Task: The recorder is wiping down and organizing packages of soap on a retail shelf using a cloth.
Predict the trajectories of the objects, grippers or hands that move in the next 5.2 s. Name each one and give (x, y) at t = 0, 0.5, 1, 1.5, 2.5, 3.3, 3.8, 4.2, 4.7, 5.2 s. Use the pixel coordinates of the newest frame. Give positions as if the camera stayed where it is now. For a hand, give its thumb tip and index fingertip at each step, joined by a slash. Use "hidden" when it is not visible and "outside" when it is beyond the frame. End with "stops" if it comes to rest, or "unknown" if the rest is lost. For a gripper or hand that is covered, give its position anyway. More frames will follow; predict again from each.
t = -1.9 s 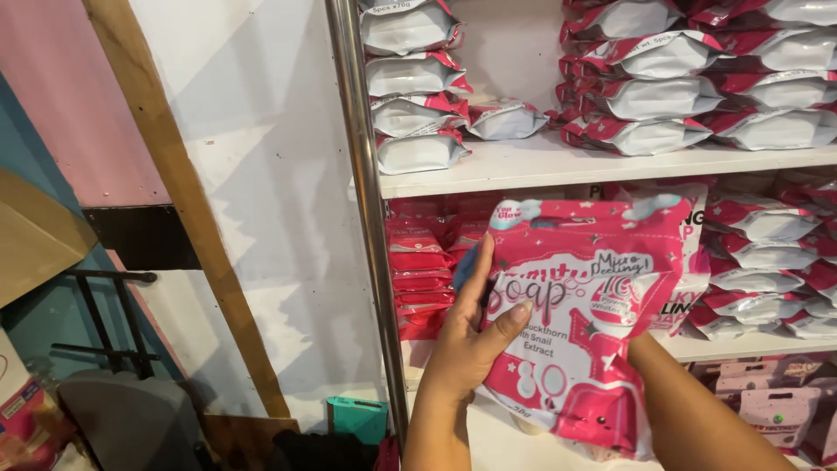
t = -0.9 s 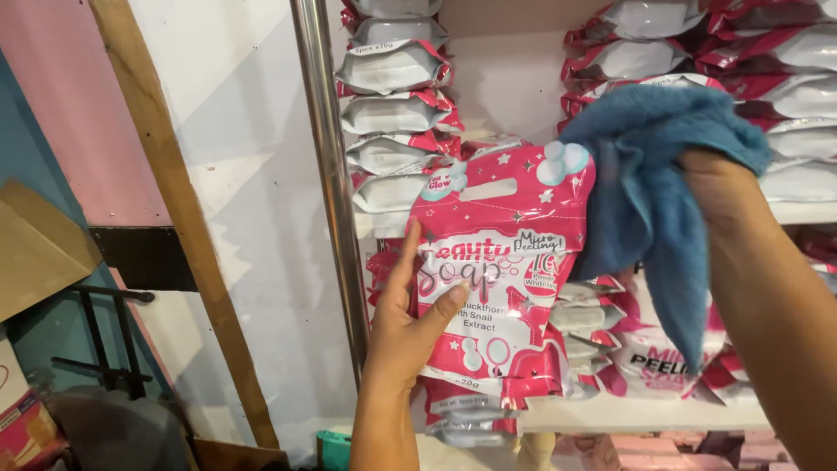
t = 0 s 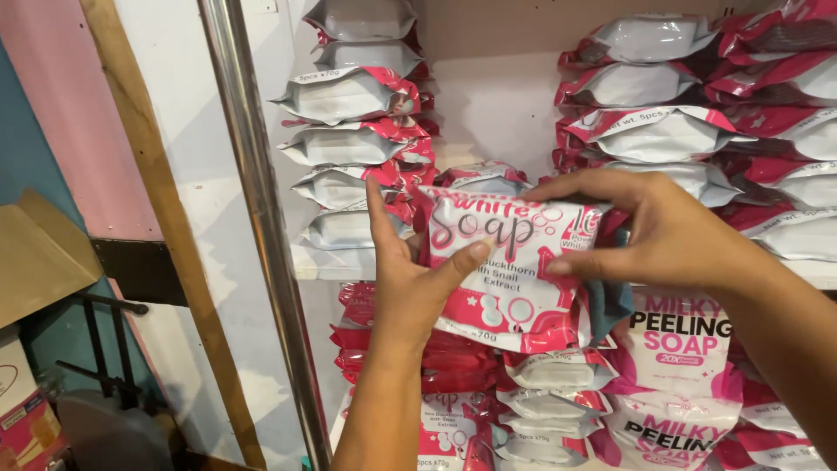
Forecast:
blue cloth: (609, 288) (609, 288) (609, 288) (609, 288) (609, 288) (663, 245) (681, 215) (677, 217) (671, 225) (694, 231)
pink and white soap pouch: (507, 268) (532, 159) (511, 89) (479, 170) (456, 168) (464, 162) stops
pink and white soap pouch: (654, 133) (654, 133) (654, 133) (654, 133) (654, 133) (654, 133) (654, 133) (652, 145) (662, 116) (560, 199)
left hand: (485, 246)/(375, 180) (511, 135)/(424, 132) (485, 234)/(453, 183) (480, 251)/(468, 233) (465, 252)/(456, 219) (526, 214)/(527, 190) (603, 117)/(565, 151) (626, 125)/(620, 147) (631, 150)/(573, 133) (509, 233)/(437, 176)
right hand: (562, 267)/(536, 202) (558, 191)/(579, 129) (511, 113)/(572, 43) (498, 141)/(516, 155) (492, 162)/(494, 146) (637, 244)/(617, 205) (682, 194)/(721, 154) (686, 197)/(731, 156) (678, 209)/(718, 172) (686, 195)/(735, 168)

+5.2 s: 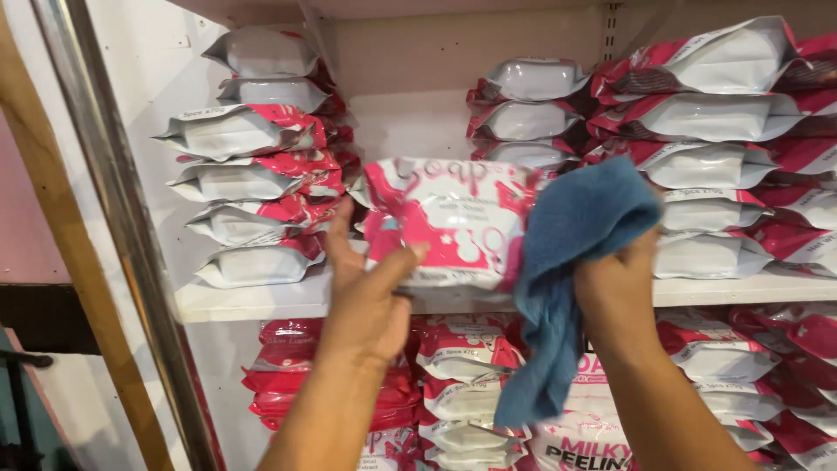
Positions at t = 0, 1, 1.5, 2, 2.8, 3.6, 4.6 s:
blue cloth: (575, 249) (434, 277) (375, 248) (330, 295) (374, 275) (370, 332) (425, 327)
pink and white soap pouch: (451, 222) (333, 264) (339, 282) (353, 288) (332, 278) (304, 239) (288, 260)
left hand: (415, 257)/(347, 201) (358, 349)/(369, 281) (364, 370)/(375, 322) (363, 387)/(369, 329) (365, 361)/(361, 308) (362, 314)/(350, 275) (306, 301)/(327, 273)
right hand: (580, 212)/(620, 184) (435, 290)/(433, 231) (383, 252)/(362, 199) (364, 290)/(333, 230) (413, 284)/(406, 247) (366, 356)/(382, 303) (433, 321)/(443, 275)

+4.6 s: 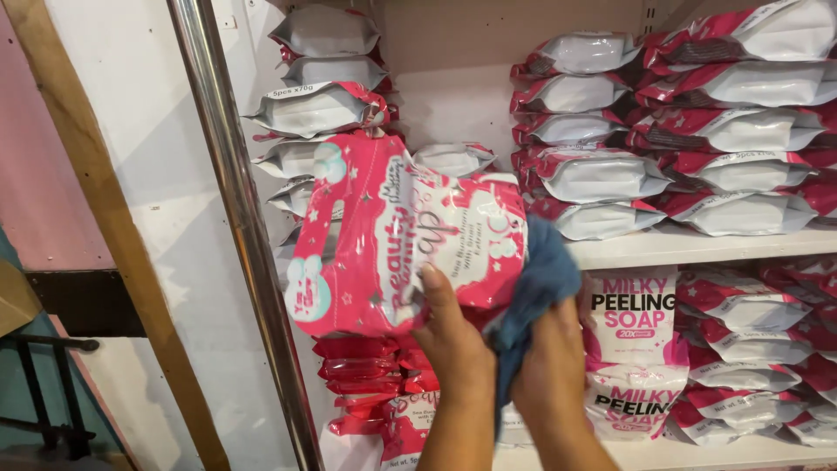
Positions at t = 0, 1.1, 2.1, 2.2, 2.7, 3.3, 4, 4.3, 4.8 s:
blue cloth: (534, 294) (596, 303) (601, 293) (646, 246) (535, 230) (606, 257) (544, 145) (583, 148) (656, 155)
pink and white soap pouch: (412, 235) (478, 252) (505, 275) (538, 288) (570, 312) (552, 261) (540, 217) (544, 181) (523, 108)
left hand: (432, 272)/(434, 249) (496, 283)/(462, 256) (469, 297)/(446, 254) (496, 315)/(478, 267) (519, 314)/(442, 253) (507, 264)/(444, 208) (509, 210)/(487, 180) (515, 174)/(497, 146) (505, 87)/(475, 73)
right hand: (542, 289)/(542, 249) (574, 297)/(610, 277) (611, 281)/(574, 261) (634, 262)/(593, 246) (627, 265)/(579, 271) (623, 223)/(584, 219) (591, 124)/(585, 117) (584, 150)/(555, 119) (555, 124)/(569, 65)

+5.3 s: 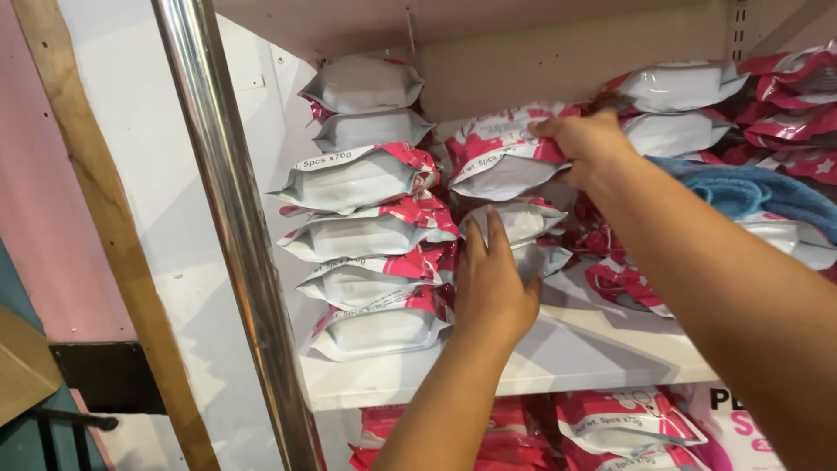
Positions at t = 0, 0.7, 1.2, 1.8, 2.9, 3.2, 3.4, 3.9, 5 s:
blue cloth: (739, 192) (739, 192) (739, 192) (739, 192) (648, 208) (650, 214) (576, 218) (539, 279) (557, 349)
pink and white soap pouch: (510, 154) (497, 190) (497, 186) (497, 167) stops
pink and white soap pouch: (778, 242) (778, 242) (778, 242) (778, 242) (714, 256) (747, 220) outside (818, 287) outside
left hand: (535, 272)/(481, 199) (527, 306)/(488, 230) (525, 308)/(491, 232) (527, 295)/(501, 223) (678, 220)/(634, 224) (727, 257)/(629, 186) (734, 289)/(615, 192) (712, 407)/(607, 287) outside/(436, 411)
right hand: (532, 122)/(567, 112) (508, 199)/(519, 166) (524, 184)/(510, 167) (542, 197)/(576, 163) (763, 202)/(757, 182) (803, 222)/(815, 160) (741, 278)/(754, 197) (685, 370)/(697, 301) (564, 470)/(576, 396)

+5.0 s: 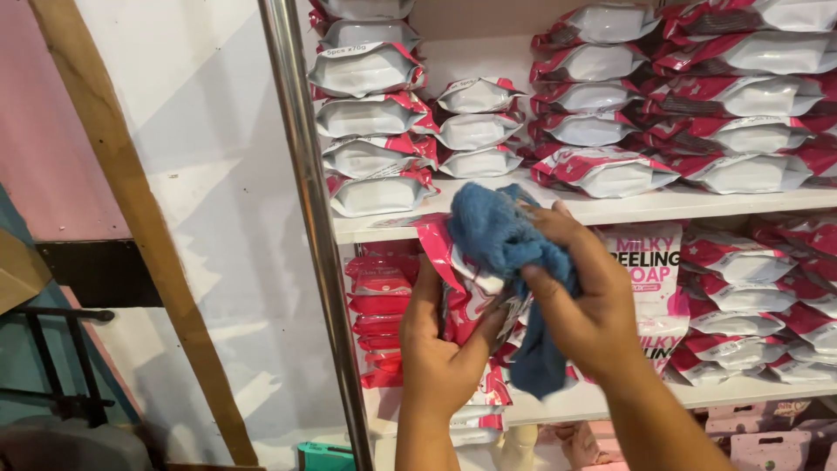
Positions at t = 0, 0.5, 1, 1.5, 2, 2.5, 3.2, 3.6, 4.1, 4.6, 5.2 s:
blue cloth: (513, 255) (571, 265) (564, 249) (511, 215) (485, 238) (506, 276) (493, 338) (539, 306) (498, 362) (517, 341) (471, 241)
pink and white soap pouch: (473, 281) (470, 295) (453, 274) (448, 302) (429, 302) (371, 263) (378, 278) (402, 285) (387, 287) (437, 302) (487, 353)
left hand: (507, 310)/(450, 244) (483, 343)/(446, 267) (465, 343)/(427, 264) (469, 307)/(460, 279) (460, 305)/(447, 280) (417, 280)/(392, 257) (338, 291)/(341, 272) (370, 294)/(363, 280) (366, 290)/(334, 283) (391, 297)/(383, 258) (454, 324)/(455, 281)
right hand: (530, 262)/(538, 220) (542, 239)/(517, 212) (542, 248)/(533, 215) (507, 227)/(529, 184) (488, 248)/(491, 195) (501, 306)/(527, 264) (495, 333)/(501, 294) (528, 264)/(540, 239) (516, 331)/(514, 312) (526, 276)/(504, 252) (551, 266)/(529, 255)

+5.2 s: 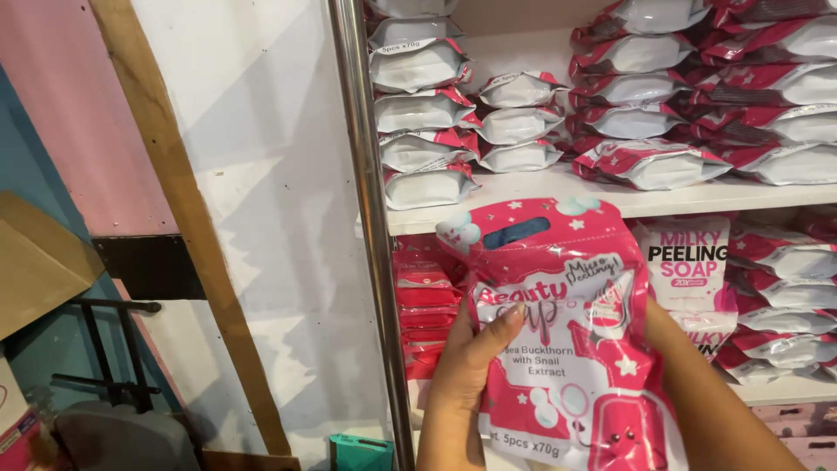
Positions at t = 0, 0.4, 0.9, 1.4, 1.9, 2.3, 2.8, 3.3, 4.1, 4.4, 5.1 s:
blue cloth: (517, 233) (633, 217) (634, 243) (571, 355) (666, 246) (642, 135) (703, 146) stops
pink and white soap pouch: (560, 334) (551, 315) (539, 290) (535, 208) (602, 153) (571, 146) (564, 166) (555, 159) (541, 183) (530, 184) (531, 184)
left hand: (516, 309)/(509, 269) (506, 307)/(497, 263) (504, 269)/(426, 223) (526, 217)/(447, 205) (625, 179)/(501, 127) (581, 168)/(497, 102) (576, 173)/(512, 132) (561, 158)/(501, 148) (521, 179)/(504, 168) (490, 196)/(488, 192) (477, 197)/(478, 199)
right hand: (602, 256)/(577, 245) (620, 255)/(587, 244) (638, 245)/(603, 235) (600, 300)/(559, 288) (689, 185)/(655, 175) (666, 130)/(660, 96) (605, 171)/(593, 111) (588, 148)/(588, 119) (561, 149)/(579, 158) (558, 202)/(566, 170) (604, 163)/(612, 148)

